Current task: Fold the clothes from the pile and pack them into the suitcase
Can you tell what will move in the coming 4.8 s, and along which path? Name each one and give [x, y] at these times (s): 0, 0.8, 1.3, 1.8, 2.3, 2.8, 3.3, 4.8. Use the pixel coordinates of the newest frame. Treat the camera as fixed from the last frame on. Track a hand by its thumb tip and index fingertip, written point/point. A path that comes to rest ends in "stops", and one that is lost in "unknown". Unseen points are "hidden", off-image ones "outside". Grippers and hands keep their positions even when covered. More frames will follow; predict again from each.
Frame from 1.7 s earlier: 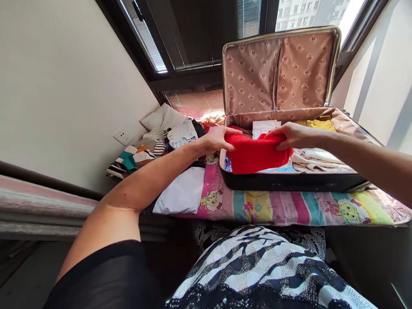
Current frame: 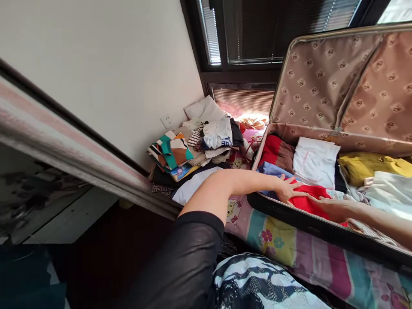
pale blue-white garment: [218, 132] [211, 129] [220, 184] [248, 211] [257, 227] [250, 220] [263, 241] [319, 170]
left hand: [291, 205]/[303, 197] [217, 130]/[216, 134] [201, 186]/[221, 185] [247, 213]/[245, 193] [245, 224]/[248, 205] [232, 186]/[232, 178] [238, 237]/[239, 214] unknown

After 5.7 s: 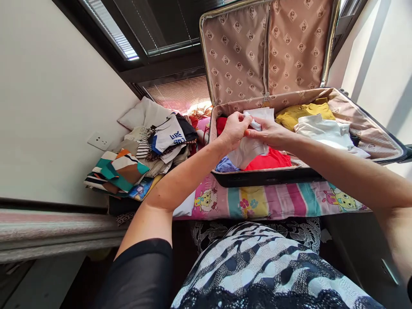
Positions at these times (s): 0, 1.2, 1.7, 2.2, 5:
pale blue-white garment: [248, 146] [270, 160] [276, 158] [278, 154] [265, 159]
white jersey with blue lettering: [169, 136] [169, 136] [169, 136] [169, 136] [223, 155]
left hand: [251, 113]/[248, 117] [251, 173]/[264, 163] [252, 172]/[264, 165] [180, 148]/[184, 146] [219, 120]/[215, 126]
right hand: [241, 130]/[241, 128] [272, 170]/[261, 156] [271, 170]/[261, 163] [246, 169]/[242, 161] [214, 171]/[216, 165]

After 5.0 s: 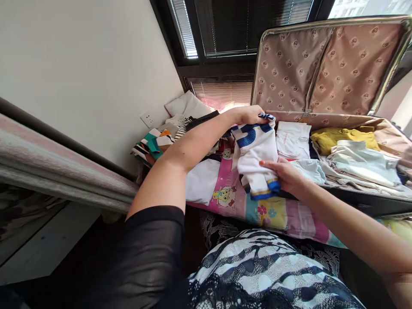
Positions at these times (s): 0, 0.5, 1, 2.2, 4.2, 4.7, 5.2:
white jersey with blue lettering: [256, 156] [278, 149] hidden [261, 161] [259, 163] stops
dark navy shorts: [203, 121] [203, 121] [203, 121] [203, 121] hidden [211, 102] [240, 125]
left hand: [266, 122]/[259, 127] [277, 168]/[279, 153] [220, 153]/[222, 155] [227, 190]/[229, 194] unknown
right hand: [256, 166]/[255, 161] [280, 134]/[276, 140] unknown

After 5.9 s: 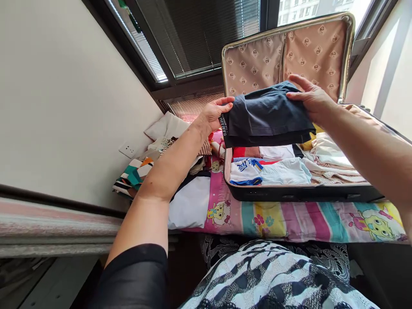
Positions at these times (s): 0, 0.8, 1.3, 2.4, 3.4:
dark navy shorts: [266, 116] [288, 128] [280, 144] [280, 142] [280, 140]
brown striped garment: [205, 147] [205, 147] [205, 147] [205, 147] [171, 143]
left hand: [233, 101]/[233, 99] [264, 122]/[265, 107] unknown
right hand: [279, 105]/[286, 83] [303, 116]/[302, 103] [292, 144]/[288, 134] [270, 150]/[266, 140] [211, 141]/[208, 130]

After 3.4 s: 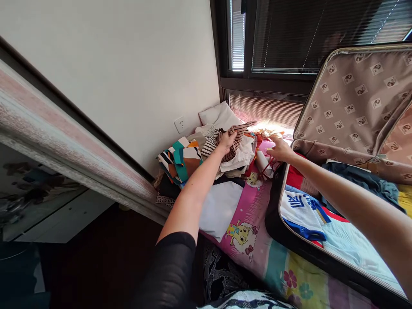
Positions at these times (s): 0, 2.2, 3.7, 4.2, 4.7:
brown striped garment: [234, 140] [228, 242] [222, 246] [359, 185] [318, 170]
left hand: [240, 129]/[240, 128] [210, 276]/[221, 270] [207, 236]/[203, 226] [322, 196]/[308, 184] [304, 191]/[307, 177]
right hand: [267, 152]/[266, 138] [266, 261]/[257, 264] [244, 246]/[243, 241] unknown

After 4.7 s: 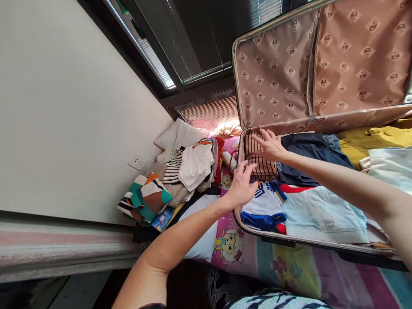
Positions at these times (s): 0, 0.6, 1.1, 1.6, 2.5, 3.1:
white garment with orange trim: [196, 165] [194, 163] [194, 160] [186, 164] outside [193, 280]
left hand: [258, 181]/[256, 166] [206, 180]/[198, 167] [197, 158]/[198, 161] [164, 156]/[168, 162] outside/[216, 278] [174, 260]/[168, 255]
right hand: [253, 151]/[249, 134] [252, 159]/[250, 148] [242, 161]/[241, 155] [205, 169]/[206, 150] outside/[215, 297] [211, 231]/[213, 223]

